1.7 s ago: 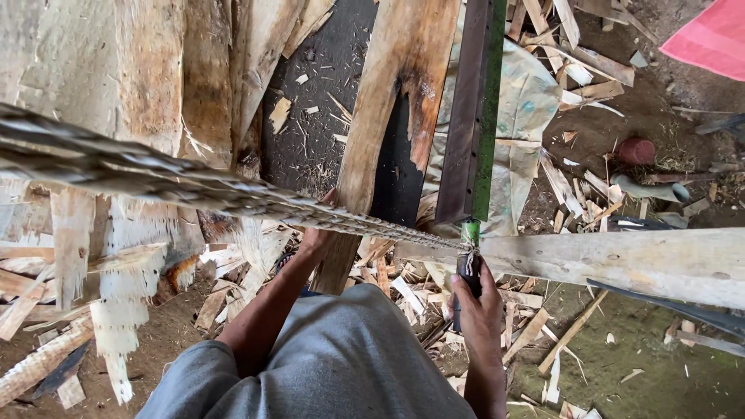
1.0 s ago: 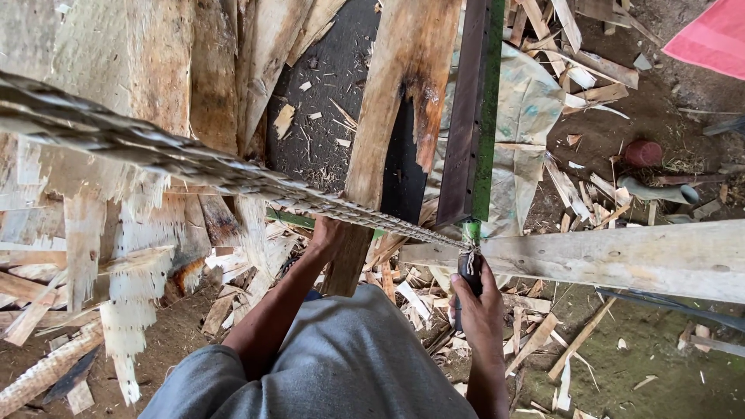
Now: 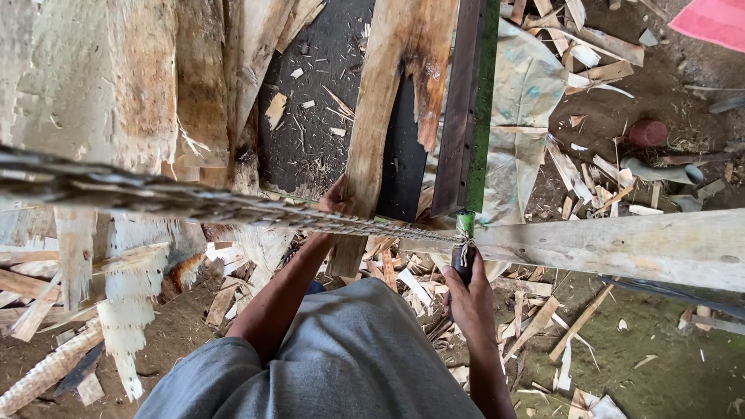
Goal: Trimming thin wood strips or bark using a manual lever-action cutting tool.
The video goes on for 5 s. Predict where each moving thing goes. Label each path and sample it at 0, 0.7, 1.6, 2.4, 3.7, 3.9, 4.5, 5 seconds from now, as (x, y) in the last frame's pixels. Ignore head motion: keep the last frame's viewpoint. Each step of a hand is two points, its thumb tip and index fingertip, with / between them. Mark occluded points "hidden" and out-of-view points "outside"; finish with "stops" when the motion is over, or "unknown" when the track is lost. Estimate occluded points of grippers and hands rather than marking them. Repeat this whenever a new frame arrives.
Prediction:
green cutter lever with blade and black handle: (467, 122) (453, 121) (473, 104) (473, 104) (473, 104) (473, 104) (473, 104) (478, 111)
forked brown wood strip with dark knot: (391, 64) (396, 58) (394, 59) (409, 92) (421, 36) (430, 50) (234, 52) (223, 69)
left hand: (355, 202)/(347, 179) (354, 200)/(348, 176) (360, 198)/(362, 187) (404, 132)/(388, 127) (416, 139)/(419, 133) (414, 137)/(417, 129) (264, 86)/(244, 74) (263, 100)/(247, 102)
right hand: (448, 269)/(468, 247) (409, 263)/(424, 255) (374, 244)/(381, 224) (420, 272)/(433, 250) (404, 306)/(409, 283) (396, 306)/(404, 284) (440, 248)/(447, 245) (461, 232)/(460, 226)

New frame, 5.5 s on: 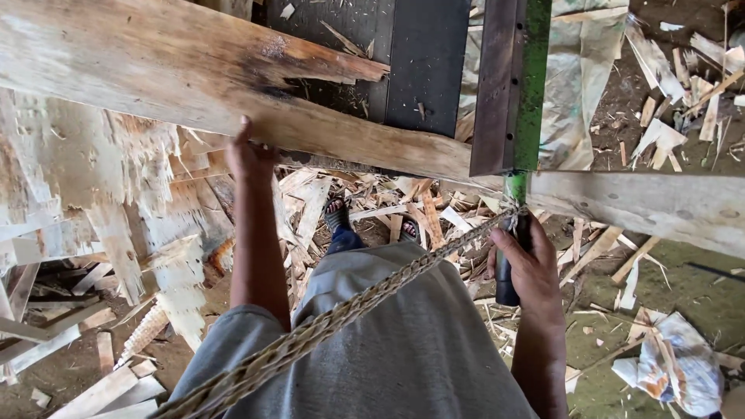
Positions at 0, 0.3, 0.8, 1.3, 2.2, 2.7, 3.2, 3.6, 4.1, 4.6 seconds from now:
green cutter lever with blade and black handle: (512, 79) (525, 91) (526, 97) (529, 93) (507, 83) (508, 84) (506, 82) (510, 80) (495, 76) (565, 62)
forked brown wood strip with dark knot: (227, 79) (219, 95) (230, 136) (228, 112) (315, 124) (338, 173) (332, 188) (332, 189) (333, 198) (326, 198)
left hand: (248, 120)/(241, 116) (217, 123)/(195, 109) (242, 180)/(227, 168) (230, 148)/(222, 140) (331, 161)/(344, 159) (384, 205)/(386, 198) (408, 189)/(421, 189) (386, 200)/(384, 192) (402, 207)/(404, 202) (388, 213)/(390, 207)
right hand: (495, 233)/(498, 227) (504, 228)/(509, 222) (503, 230)/(507, 222) (507, 231)/(509, 222) (486, 221)/(489, 215) (485, 220)/(489, 210) (489, 212)/(492, 204) (494, 215)/(503, 191) (477, 206)/(483, 197) (514, 219)/(538, 177)

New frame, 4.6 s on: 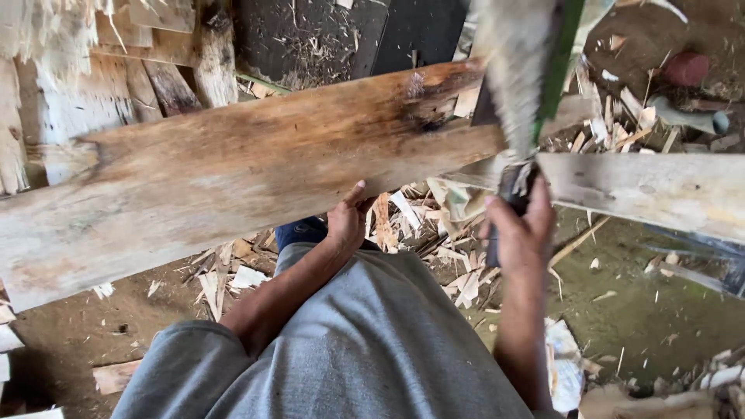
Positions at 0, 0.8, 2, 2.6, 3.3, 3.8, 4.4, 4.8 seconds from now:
green cutter lever with blade and black handle: (556, 58) (515, 41) outside stops
forked brown wood strip with dark knot: (303, 157) (270, 175) outside outside outside hidden hidden hidden
left hand: (362, 184)/(364, 180) (331, 208)/(326, 189) (252, 65)/(234, 65) (211, 6)/(215, 1) outside outside (146, 107)/(88, 83) (141, 39)/(78, 19)
right hand: (485, 197)/(512, 163) (490, 183)/(473, 173) (391, 212)/(404, 210) (393, 215)/(402, 207) (318, 181)/(326, 164) outside (229, 122)/(238, 85) (201, 103)/(209, 70)

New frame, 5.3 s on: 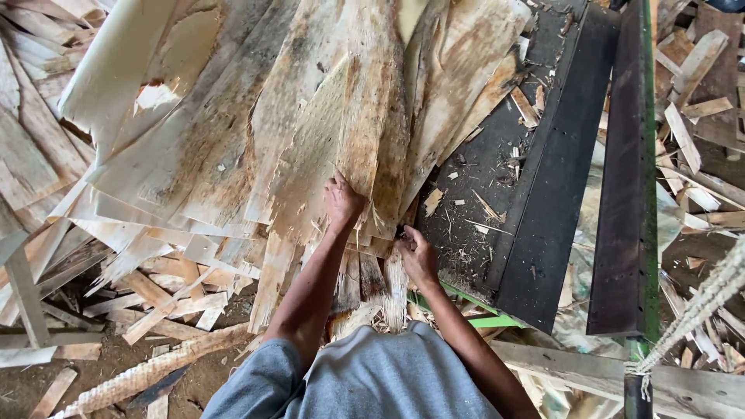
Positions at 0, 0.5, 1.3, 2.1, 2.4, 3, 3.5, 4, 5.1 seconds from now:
narrow mottled tan veneer strip: (367, 111) (372, 103) (401, 117) (485, 150) (495, 170) (480, 150) (429, 202) (457, 244) (703, 337)
left hand: (354, 194)/(336, 172) (362, 194)/(341, 161) (402, 206)/(407, 189) (374, 231)/(358, 200) (413, 259)/(405, 232) (447, 224)/(448, 211) (424, 231)/(425, 222) (437, 233)/(427, 225) (622, 314)/(627, 274)
right hand: (396, 241)/(406, 228) (367, 231)/(372, 208) (411, 199)/(433, 185) (472, 257)/(465, 261) (473, 265)/(495, 265) (432, 314)/(447, 286) (429, 307)/(417, 304) (474, 326)/(477, 321) (557, 333)/(551, 318)

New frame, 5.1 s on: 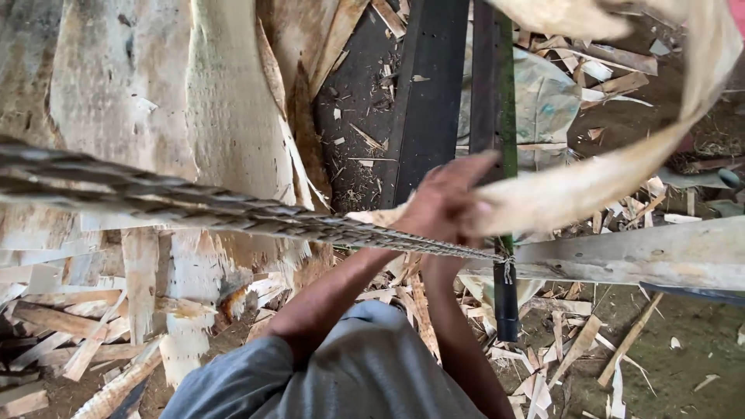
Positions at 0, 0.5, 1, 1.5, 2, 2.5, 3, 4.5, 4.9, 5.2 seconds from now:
narrow mottled tan veneer strip: (594, 180) (568, 112) hidden hidden hidden hidden hidden hidden hidden hidden
pale cream veneer sheet with ragged end: (236, 111) (236, 111) (249, 196) (248, 148) (287, 174) (289, 114) (274, 119) (304, 98) (298, 119) (298, 119)
white curved veneer strip: hidden hidden hidden hidden (354, 224) (389, 101) (412, 106) (404, 98) (337, 91) (239, 102)
left hand: (479, 197)/(485, 152) (328, 228)/(322, 207) (262, 233)/(218, 212) (250, 222)/(234, 227) (284, 224)/(299, 220) (260, 230)/(261, 221) (240, 236)/(236, 227) (355, 216)/(336, 186) (360, 183)/(348, 155) (196, 173)/(211, 149)
right hand: (465, 228)/(461, 214) (393, 210)/(412, 190) (312, 207)/(329, 175) (331, 186)/(323, 180) (365, 194)/(373, 181) (444, 207)/(447, 206) (441, 214)/(450, 220) (432, 231)/(445, 220) (360, 251)/(372, 222) (341, 242)/(357, 230)

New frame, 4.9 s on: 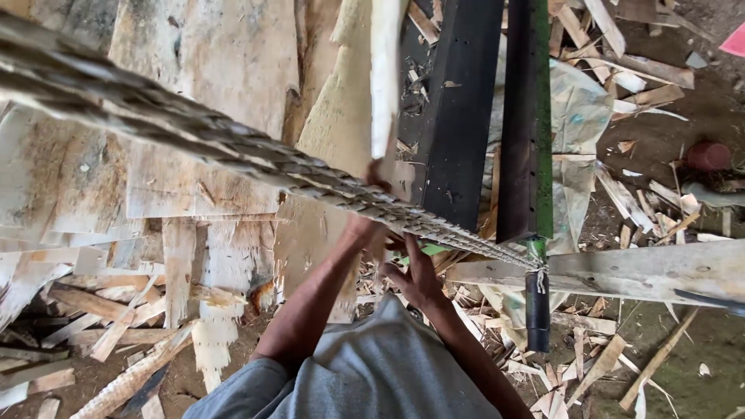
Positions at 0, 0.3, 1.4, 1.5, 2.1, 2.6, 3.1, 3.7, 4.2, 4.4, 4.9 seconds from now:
green cutter lever with blade and black handle: (526, 128) (526, 128) (526, 128) (526, 128) (526, 128) (526, 128) (526, 128) (560, 133) (531, 139) (516, 140) (496, 139)
pale cream veneer sheet with ragged end: (335, 122) (335, 122) (393, 113) (401, 115) (351, 118) (379, 140) (441, 152) (450, 161) (450, 170) (449, 164) (445, 152)
white curved veneer strip: (387, 99) (298, 102) (246, 103) stops
small tan veneer offcut: hidden hidden hidden hidden (672, 157) (622, 371) stops
left hand: (390, 191)/(379, 162) (234, 167)/(249, 145) (376, 195)/(366, 182) (377, 194)/(364, 180) (344, 204)/(349, 191) (356, 229)/(349, 212) (394, 255)/(405, 255) (394, 259)/(399, 253) (403, 268)/(400, 266) (408, 257)/(405, 257) (416, 227)/(415, 220)
right hand: (386, 258)/(399, 231) (362, 247)/(377, 237) (412, 214)/(400, 212) (413, 220)/(405, 212) (528, 157)/(520, 151) (428, 243)/(429, 223) (446, 265)/(471, 248) (541, 299)/(531, 267) (502, 297)/(500, 264) (496, 296)/(497, 268) (466, 294)/(476, 271)

